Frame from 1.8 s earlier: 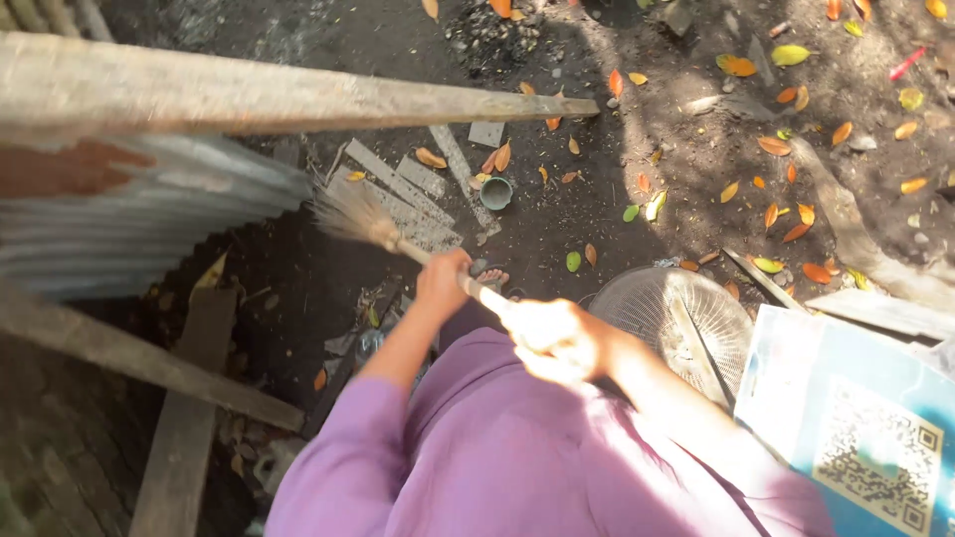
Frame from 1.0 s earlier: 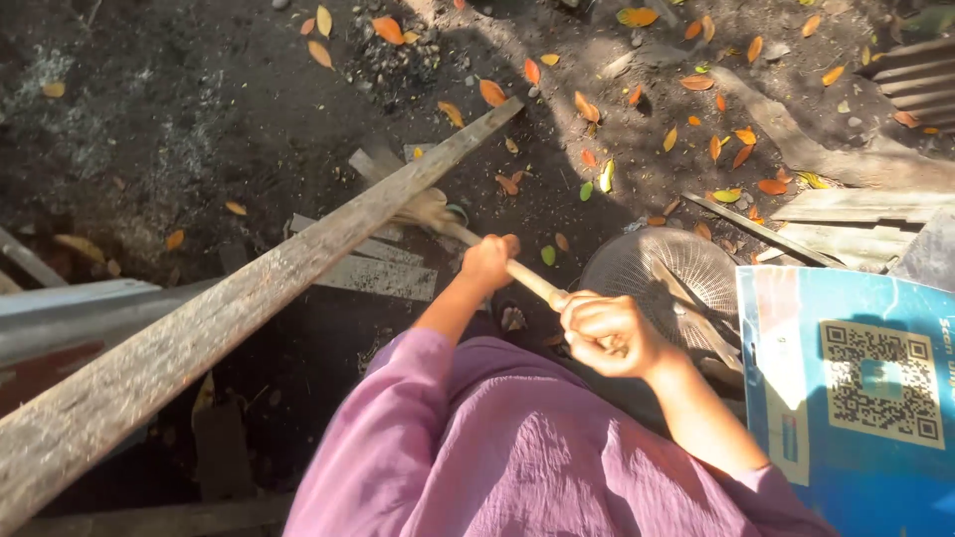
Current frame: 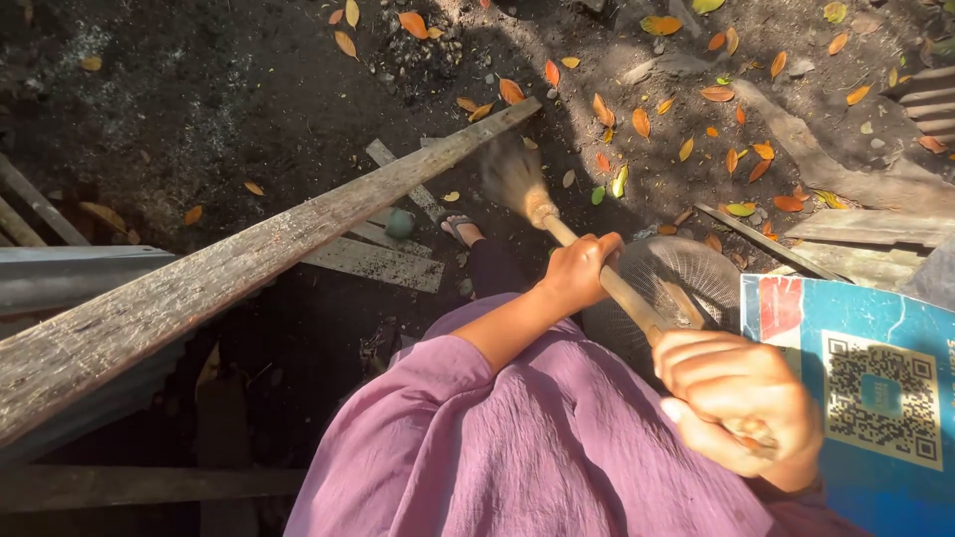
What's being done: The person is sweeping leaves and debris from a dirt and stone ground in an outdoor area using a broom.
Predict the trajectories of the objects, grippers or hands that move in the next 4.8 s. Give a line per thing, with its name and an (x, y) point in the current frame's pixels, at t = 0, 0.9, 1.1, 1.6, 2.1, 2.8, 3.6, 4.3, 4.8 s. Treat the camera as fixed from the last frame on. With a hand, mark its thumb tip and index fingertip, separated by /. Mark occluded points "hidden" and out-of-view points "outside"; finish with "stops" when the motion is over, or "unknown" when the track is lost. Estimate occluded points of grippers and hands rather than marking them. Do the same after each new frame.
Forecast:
wooden-handled stick broom: (570, 242) (633, 156) (710, 125) (775, 201) (644, 410) (531, 473) (507, 472) (499, 455) (533, 430)
left hand: (617, 266)/(617, 255) (654, 222)/(651, 210) (687, 197)/(695, 184) (689, 270)/(693, 269) (513, 382)/(519, 403) (448, 434)/(458, 441) (418, 470)/(421, 478) (412, 481)/(421, 482) (454, 435)/(463, 440)
right hand: (652, 400)/(712, 422) (837, 157)/(868, 165) (793, 178)/(854, 185) (853, 306)/(863, 365) (740, 505)/(673, 534) outside outside outside outside

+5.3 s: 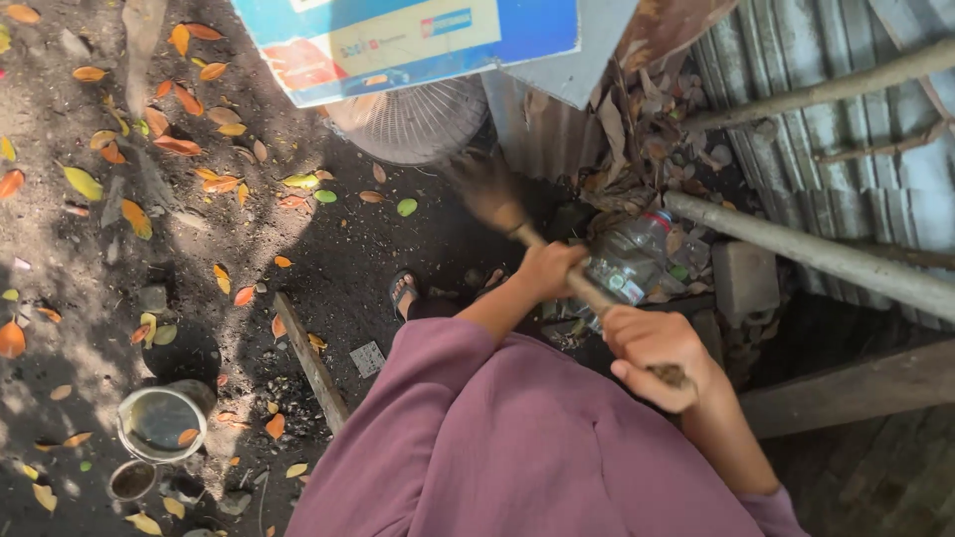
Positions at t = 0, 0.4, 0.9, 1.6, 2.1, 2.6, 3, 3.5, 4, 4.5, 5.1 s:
wooden-handled stick broom: (545, 254) (505, 304) (331, 271) (232, 234) (167, 230) (81, 209) (41, 278) outside outside outside outside
left hand: (589, 289)/(584, 270) (581, 334)/(572, 311) (420, 287)/(409, 270) (333, 255)/(334, 244) (298, 194)/(288, 182) (175, 147)/(175, 148) (140, 201)/(113, 191) (85, 369)/(56, 360) outside (6, 316)/outside outside
right hand: (620, 369)/(654, 370) (711, 451)/(765, 459) (447, 358)/(471, 364) (285, 315)/(309, 315) (72, 115)/(100, 67) (79, 208)/(36, 168) outside outside outside outside outside

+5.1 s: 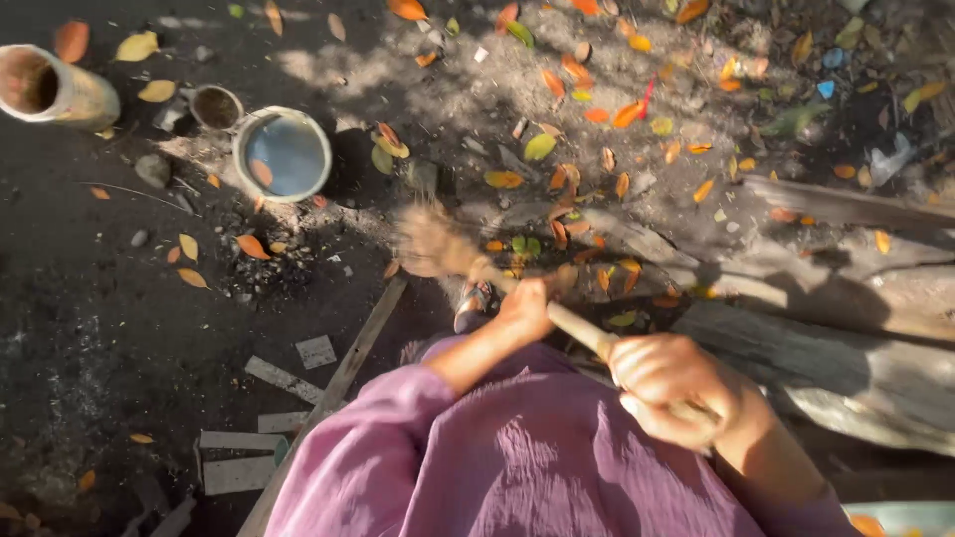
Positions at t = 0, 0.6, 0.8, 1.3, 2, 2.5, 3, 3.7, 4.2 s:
wooden-handled stick broom: (515, 289) (522, 289) (425, 336) (473, 293) (534, 58) (635, 75) (672, 147) (586, 282) (606, 427)
left hand: (562, 305)/(561, 295) (601, 318)/(597, 290) (479, 319)/(479, 313) (554, 300)/(541, 279) (579, 142)/(584, 120) (625, 159)/(630, 159) (606, 250)/(624, 246) (500, 317)/(524, 322) (517, 417)/(532, 428)
right hand: (633, 414)/(675, 414) (717, 495)/(753, 470) (571, 389)/(561, 376) (695, 488)/(736, 452) (601, 192)/(662, 201) (586, 94)/(621, 102) (714, 228)/(708, 257) (542, 442)/(514, 443) (664, 502)/(657, 516)

